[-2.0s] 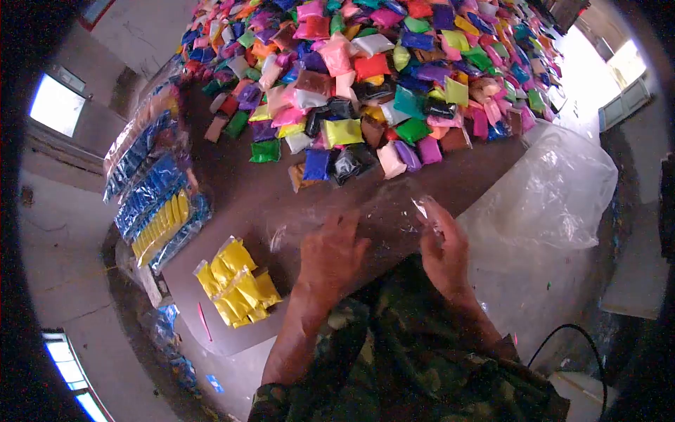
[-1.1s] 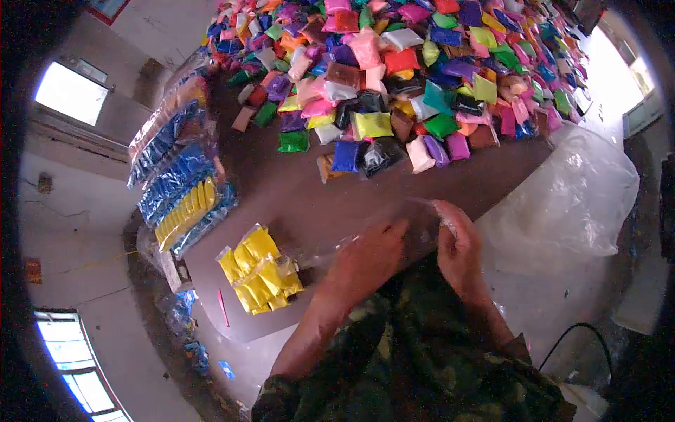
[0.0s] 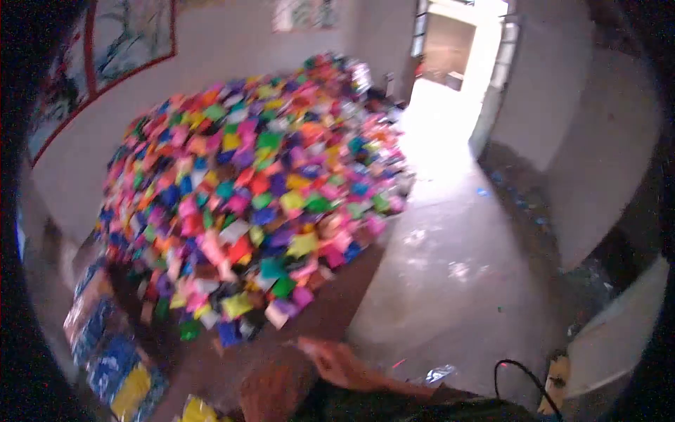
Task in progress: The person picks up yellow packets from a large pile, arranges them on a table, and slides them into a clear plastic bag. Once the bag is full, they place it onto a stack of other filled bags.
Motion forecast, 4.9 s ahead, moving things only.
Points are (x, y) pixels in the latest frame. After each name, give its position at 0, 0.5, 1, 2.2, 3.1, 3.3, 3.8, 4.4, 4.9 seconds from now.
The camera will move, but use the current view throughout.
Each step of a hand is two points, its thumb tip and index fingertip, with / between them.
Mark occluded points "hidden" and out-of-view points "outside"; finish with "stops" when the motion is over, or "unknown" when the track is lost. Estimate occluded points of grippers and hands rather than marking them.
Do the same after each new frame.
clear plastic bag: (269, 375) (265, 366) (296, 346) (280, 342) (250, 363) (236, 364) (236, 367) (236, 366) (228, 361)
pair of yellow packets: outside outside outside outside outside outside outside outside (236, 371)
left hand: (288, 388)/(280, 372) (308, 369)/(301, 352) (322, 361)/(318, 344) (309, 358)/(308, 342) (236, 407)/(224, 401) outside outside/(214, 420) outside (248, 377)/(226, 372)
right hand: (311, 355)/(302, 343) (310, 355)/(308, 341) (333, 346)/(330, 333) (326, 328)/(322, 318) (303, 357)/(304, 347) (296, 365)/(293, 351) (291, 366)/(288, 356) (292, 371)/(288, 358) (286, 383)/(282, 363)

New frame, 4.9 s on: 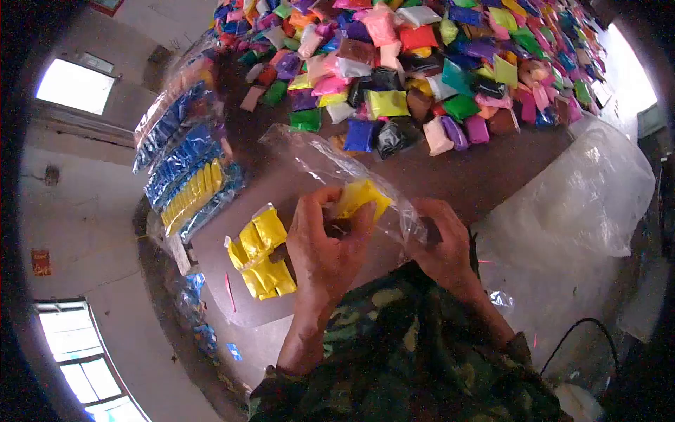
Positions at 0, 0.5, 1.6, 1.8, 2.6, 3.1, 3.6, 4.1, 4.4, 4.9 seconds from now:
clear plastic bag: (343, 175) (352, 182) (343, 196) (345, 187) (346, 189) (350, 187) (357, 187) (346, 185) stops
pair of yellow packets: (361, 198) (383, 215) (400, 233) (412, 232) (405, 236) (406, 232) (405, 231) (403, 233) (402, 235) (411, 237)
pair of yellow packets: (278, 279) (278, 279) (278, 279) (278, 279) (278, 279) (278, 279) (279, 284) (288, 288) (326, 237) (383, 215)
left hand: (366, 210)/(337, 192) (396, 225)/(373, 209) (403, 245)/(393, 221) (411, 244)/(407, 223) (261, 266)/(247, 259) (268, 274)/(255, 259) (284, 292)/(268, 274) (298, 294)/(280, 275) (343, 249)/(310, 226) (392, 226)/(372, 200)
right hand: (405, 235)/(417, 206) (395, 260)/(412, 202) (400, 248)/(405, 209) (401, 243)/(407, 213) (395, 245)/(408, 213) (398, 242)/(409, 216) (395, 238)/(407, 213) (396, 240)/(407, 213) (396, 241)/(409, 213) (391, 250)/(414, 206)

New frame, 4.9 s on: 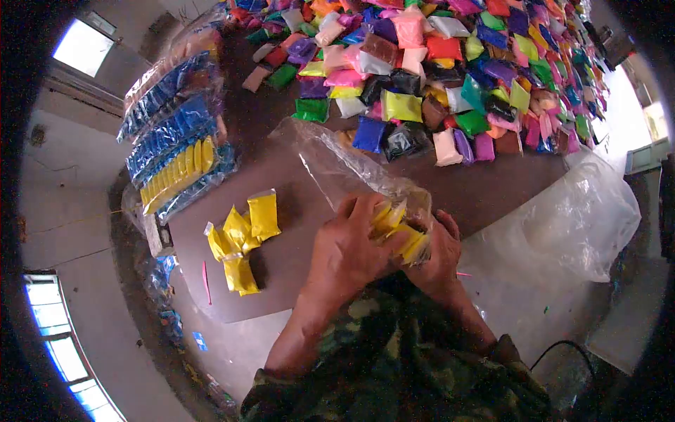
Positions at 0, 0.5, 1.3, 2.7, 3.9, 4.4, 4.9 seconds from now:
pair of yellow packets: (264, 215) (264, 215) (264, 215) (277, 223) (282, 245) (280, 237) (290, 261)
left hand: (397, 232)/(380, 203) (387, 232)/(381, 201) (381, 225)/(373, 206) (274, 230)/(262, 206) (280, 259)/(273, 235) (281, 241)/(270, 226) (293, 269)/(284, 248)

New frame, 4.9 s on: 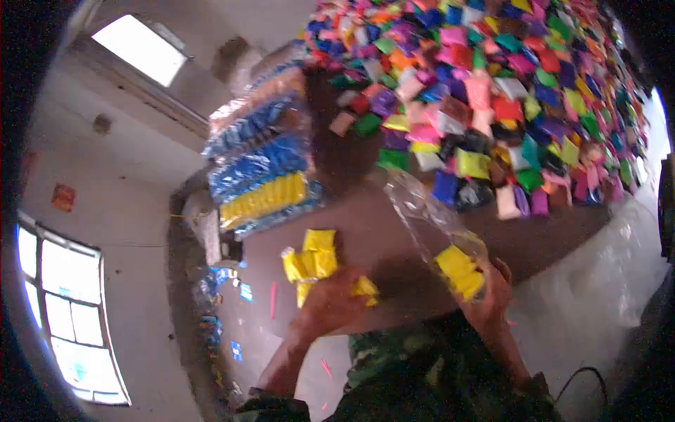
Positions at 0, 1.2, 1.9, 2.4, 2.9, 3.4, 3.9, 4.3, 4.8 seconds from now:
pair of yellow packets: (364, 290) (449, 236) (452, 240) (454, 236) (451, 241) (448, 245) (455, 247) (459, 251) (456, 253)
left hand: (366, 297)/(359, 279) (444, 254)/(434, 234) (448, 261)/(454, 237) (432, 257)/(444, 240) (448, 251)/(455, 234) (441, 269)/(437, 233) (439, 254)/(440, 238) (444, 252)/(445, 242) (447, 256)/(448, 246)

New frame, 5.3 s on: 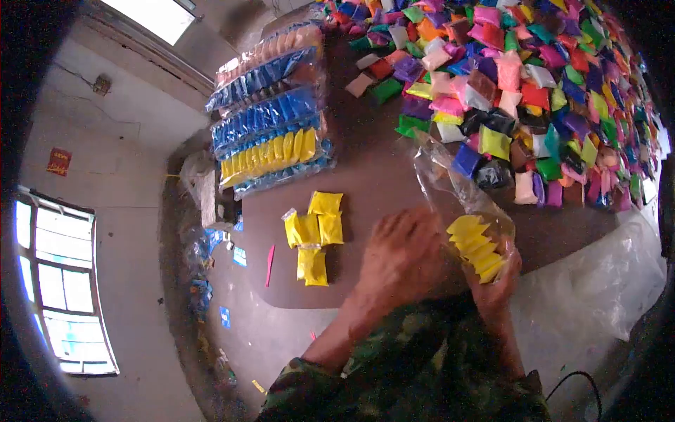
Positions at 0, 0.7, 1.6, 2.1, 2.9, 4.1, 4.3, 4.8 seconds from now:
pair of yellow packets: (312, 266) (334, 284) (451, 199) (448, 200) (473, 201) (467, 207) (468, 210) (466, 213)
left hand: (436, 241)/(434, 219) (325, 274)/(318, 268) (440, 198)/(431, 190) (435, 221)/(428, 206) (461, 217)/(457, 204) (454, 232)/(463, 201) (456, 232)/(460, 201) (455, 236)/(454, 207)

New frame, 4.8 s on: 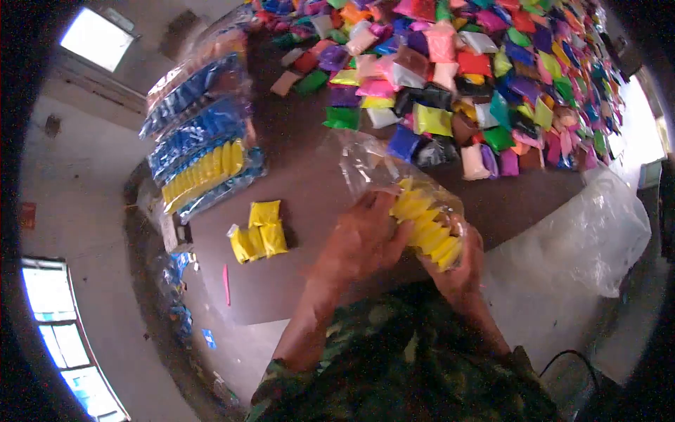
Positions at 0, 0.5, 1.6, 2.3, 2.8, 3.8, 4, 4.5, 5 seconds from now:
pair of yellow packets: (247, 244) (247, 244) (265, 257) (364, 196) (379, 173) (385, 179) stops
left hand: (400, 226)/(394, 197) (290, 226)/(283, 212) (257, 258)/(247, 246) (362, 193)/(347, 168) (384, 182)/(364, 163) (372, 191)/(368, 170) (287, 208)/(280, 193) (260, 222)/(252, 209) (258, 230)/(249, 216)

